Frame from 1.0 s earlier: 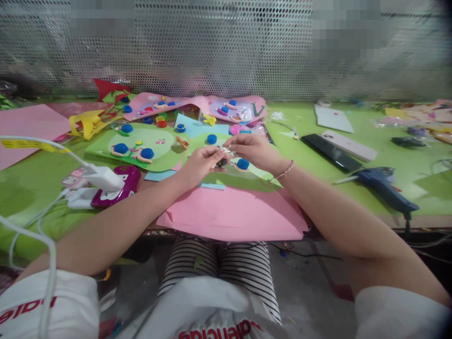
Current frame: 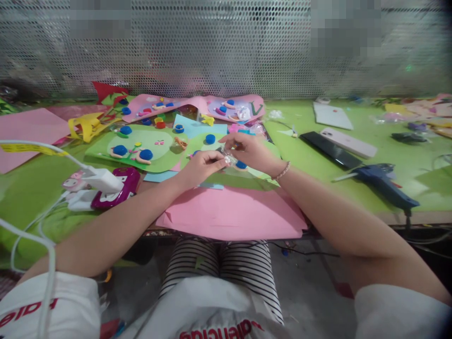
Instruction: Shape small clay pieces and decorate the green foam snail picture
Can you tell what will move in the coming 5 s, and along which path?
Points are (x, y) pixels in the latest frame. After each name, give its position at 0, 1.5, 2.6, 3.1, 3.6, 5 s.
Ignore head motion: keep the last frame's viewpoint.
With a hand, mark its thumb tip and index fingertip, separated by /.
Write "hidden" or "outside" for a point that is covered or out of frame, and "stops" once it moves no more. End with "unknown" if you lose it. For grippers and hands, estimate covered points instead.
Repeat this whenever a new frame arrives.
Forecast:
left hand: (233, 162)/(229, 167) (230, 155)/(228, 164) (228, 152)/(226, 160) (227, 151)/(225, 160) (224, 148)/(222, 157) (223, 151)/(221, 159)
right hand: (228, 152)/(219, 145) (224, 150)/(221, 142) (226, 145)/(222, 140) (229, 134)/(228, 131) (224, 144)/(217, 142) (224, 139)/(236, 150)

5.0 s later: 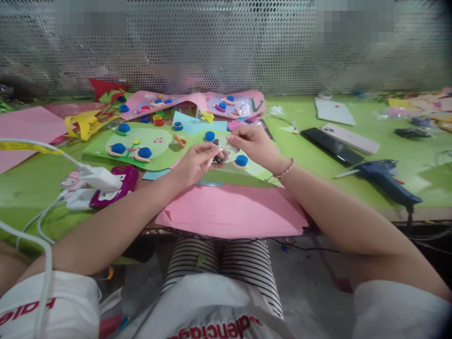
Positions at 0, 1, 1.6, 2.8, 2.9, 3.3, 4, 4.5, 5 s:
black clay in clear plastic wrap: (221, 154) (220, 154) (221, 154) (222, 153) (221, 152) (222, 152) (222, 151) (220, 145) (220, 144)
right hand: (223, 136)/(236, 147) (223, 138)/(230, 144) (224, 146)/(227, 145) (225, 140)/(235, 148) (226, 141)/(233, 147) (225, 137)/(239, 150) (227, 140)/(237, 149) (224, 145)/(229, 149) (233, 139)/(237, 151)

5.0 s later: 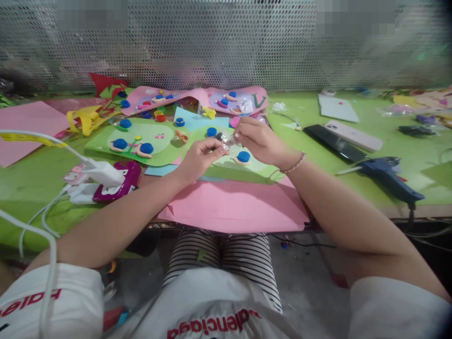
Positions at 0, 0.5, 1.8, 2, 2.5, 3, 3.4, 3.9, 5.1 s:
right hand: (236, 134)/(239, 146) (231, 134)/(244, 145) (231, 130)/(235, 131) (234, 127)/(240, 136) (226, 139)/(226, 143) (225, 147)/(221, 148) (226, 140)/(221, 142) (222, 144)/(219, 144) (223, 141)/(229, 143)

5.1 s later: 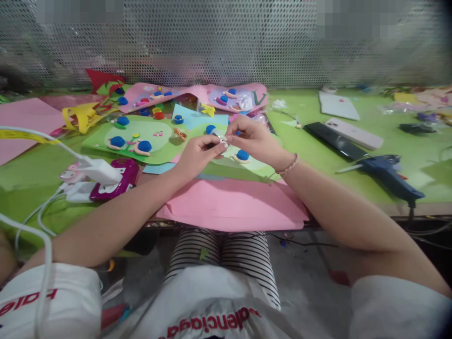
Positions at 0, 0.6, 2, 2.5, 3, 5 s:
black clay in clear plastic wrap: (215, 142) (221, 152) (218, 157) (219, 155) stops
pale pink clay snail body: hidden (216, 153) (220, 150) (223, 141) (227, 138) (225, 145)
left hand: (232, 145)/(227, 148) (228, 138)/(224, 153) (226, 138)/(230, 149) stops
right hand: (222, 138)/(228, 140) (223, 144)/(217, 140) (226, 141)/(225, 139) (224, 144)/(219, 129) (223, 142)/(218, 132) (317, 142)/(333, 143)

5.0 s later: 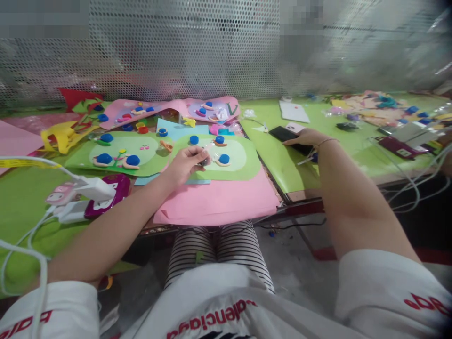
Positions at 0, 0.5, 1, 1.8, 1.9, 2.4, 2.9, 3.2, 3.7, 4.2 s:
pale pink clay snail body: (208, 153) (207, 152) (206, 149) (201, 144) (202, 145) (203, 144) (203, 139) (203, 140) (204, 143) (207, 148)
left hand: (209, 151)/(206, 157) (210, 151)/(207, 158) (206, 145)/(207, 157) (202, 139)/(207, 145) (202, 140)/(206, 148) (202, 145)/(205, 152) (207, 146)/(206, 151) (208, 148)/(206, 152) stops

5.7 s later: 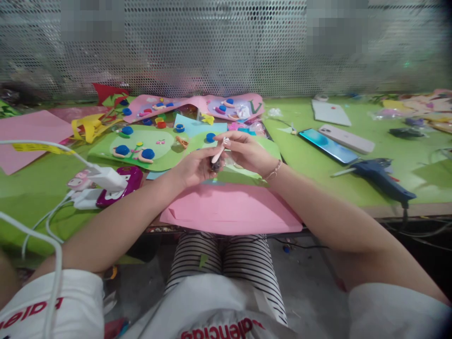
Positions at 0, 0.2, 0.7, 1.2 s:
left hand: (222, 145)/(223, 156) (220, 143)/(222, 153) (215, 138)/(219, 148) (214, 135)/(218, 148)

